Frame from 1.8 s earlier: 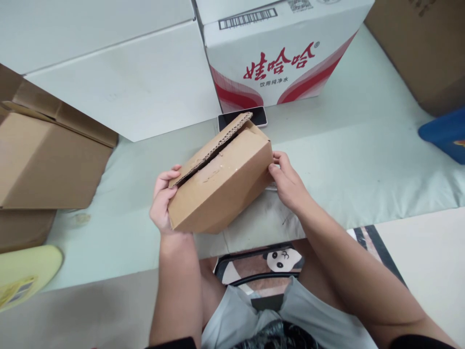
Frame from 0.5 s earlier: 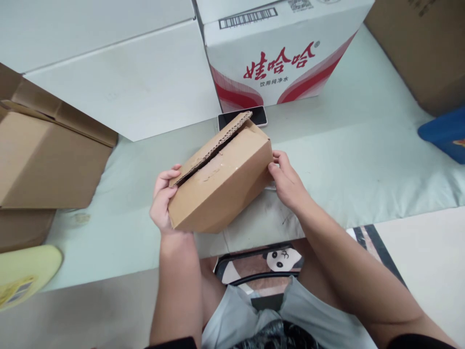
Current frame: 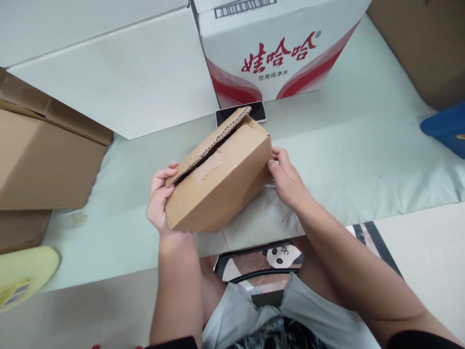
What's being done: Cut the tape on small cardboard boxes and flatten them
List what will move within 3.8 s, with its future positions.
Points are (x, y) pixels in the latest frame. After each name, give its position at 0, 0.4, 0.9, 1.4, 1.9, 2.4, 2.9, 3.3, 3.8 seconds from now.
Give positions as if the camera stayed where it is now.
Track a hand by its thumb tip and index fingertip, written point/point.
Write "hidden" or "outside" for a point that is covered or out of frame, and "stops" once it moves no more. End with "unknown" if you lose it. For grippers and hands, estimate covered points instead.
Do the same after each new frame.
small brown cardboard box: (219, 174) (218, 173) (219, 172) (219, 172) (206, 154) (185, 141) (198, 146) (219, 153) (225, 150)
left hand: (171, 186)/(172, 177) (171, 186)/(172, 178) (171, 187)/(171, 177) (171, 183)/(169, 175) (152, 170)/(163, 163) (146, 176)/(162, 166) (155, 175)/(172, 165) (175, 180)/(178, 171) (157, 180)/(158, 167)
right hand: (267, 160)/(264, 155) (266, 161)/(263, 154) (266, 161)/(263, 154) (267, 161)/(263, 154) (269, 173)/(272, 143) (236, 207)/(234, 183) (226, 224)/(223, 182) (234, 198)/(248, 185) (251, 183)/(252, 169)

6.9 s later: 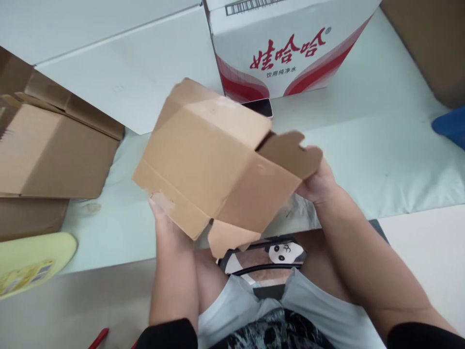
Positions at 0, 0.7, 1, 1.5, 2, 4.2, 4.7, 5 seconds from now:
small brown cardboard box: (222, 167) (209, 94) (184, 183) (195, 166) (203, 164) (205, 163) (216, 167) (209, 168)
left hand: (150, 177)/(172, 174) (135, 177)/(157, 171) unknown
right hand: (303, 143)/(275, 154) (270, 173)/(265, 155) (233, 216)/(214, 214) (278, 166)/(270, 159) (438, 167)/(448, 154) (279, 158)/(275, 157) (269, 161)/(266, 151) (266, 162)/(269, 166)

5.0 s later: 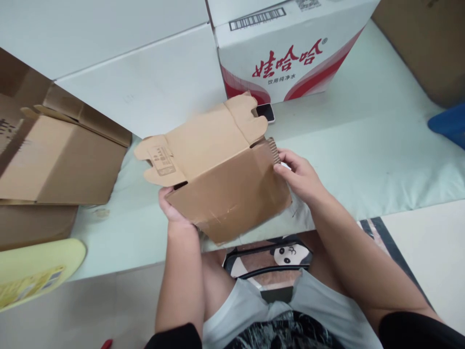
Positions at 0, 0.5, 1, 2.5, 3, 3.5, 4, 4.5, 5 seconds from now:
small brown cardboard box: (218, 170) (251, 154) (217, 138) (227, 166) (229, 180) (231, 162) (232, 175) (210, 162) (209, 150)
left hand: (170, 182)/(178, 175) (165, 190)/(191, 167) (182, 175)/(175, 168) unknown
right hand: (273, 163)/(274, 167) (314, 138)/(310, 153) (296, 147)/(288, 152) (298, 148)/(292, 157) (291, 155)/(286, 164) (292, 148)/(290, 157) (283, 157)/(282, 155) (288, 152)/(284, 156) (252, 186)/(254, 182)

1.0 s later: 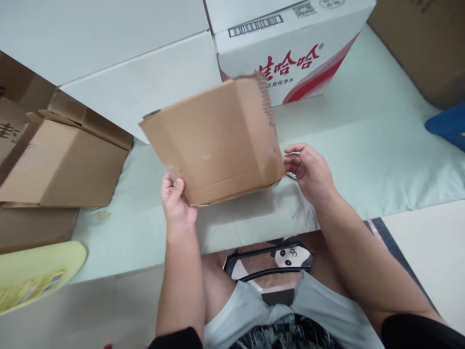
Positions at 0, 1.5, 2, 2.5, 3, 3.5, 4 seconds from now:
small brown cardboard box: (217, 141) (226, 168) (228, 182) (231, 164) (231, 177) (210, 164) (209, 153)
right hand: (295, 149)/(287, 154) (296, 150)/(291, 159) (289, 157)/(285, 166) (291, 150)/(288, 159) (282, 159)/(281, 156) (287, 154)/(283, 157) (251, 187)/(253, 184)

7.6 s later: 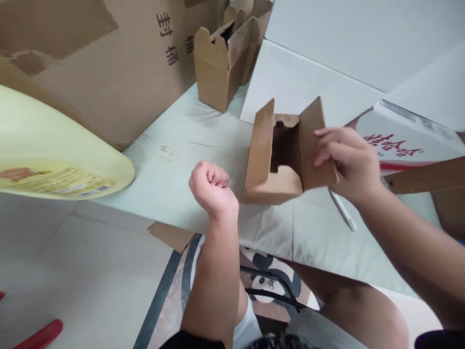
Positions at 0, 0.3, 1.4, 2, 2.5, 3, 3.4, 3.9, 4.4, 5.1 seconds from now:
small brown cardboard box with clear tape: (285, 155) (378, 228) (443, 235) (447, 274) (398, 222) (372, 193) (389, 199) (402, 204) (404, 204) (400, 204)
white utility knife: (343, 210) (343, 210) (343, 210) (343, 210) (343, 210) (343, 210) (343, 210) (343, 210) (341, 205) (370, 219)
left hand: (205, 162)/(208, 185) (293, 157)/(287, 156) (352, 176)/(326, 175) (321, 184)/(300, 183) (305, 180)/(303, 169) (293, 168)/(296, 173) (308, 205)/(301, 199) (327, 194)/(328, 178) (327, 194)/(325, 179) (322, 193)/(327, 180)
right hand: (318, 159)/(318, 172) (399, 237)/(392, 253) (361, 244)/(362, 220) (347, 267)/(339, 220) (370, 237)/(348, 205) (371, 225)/(340, 195) (414, 227)/(367, 206) (372, 216)/(353, 204) (345, 213)/(341, 196) (364, 209)/(370, 207)

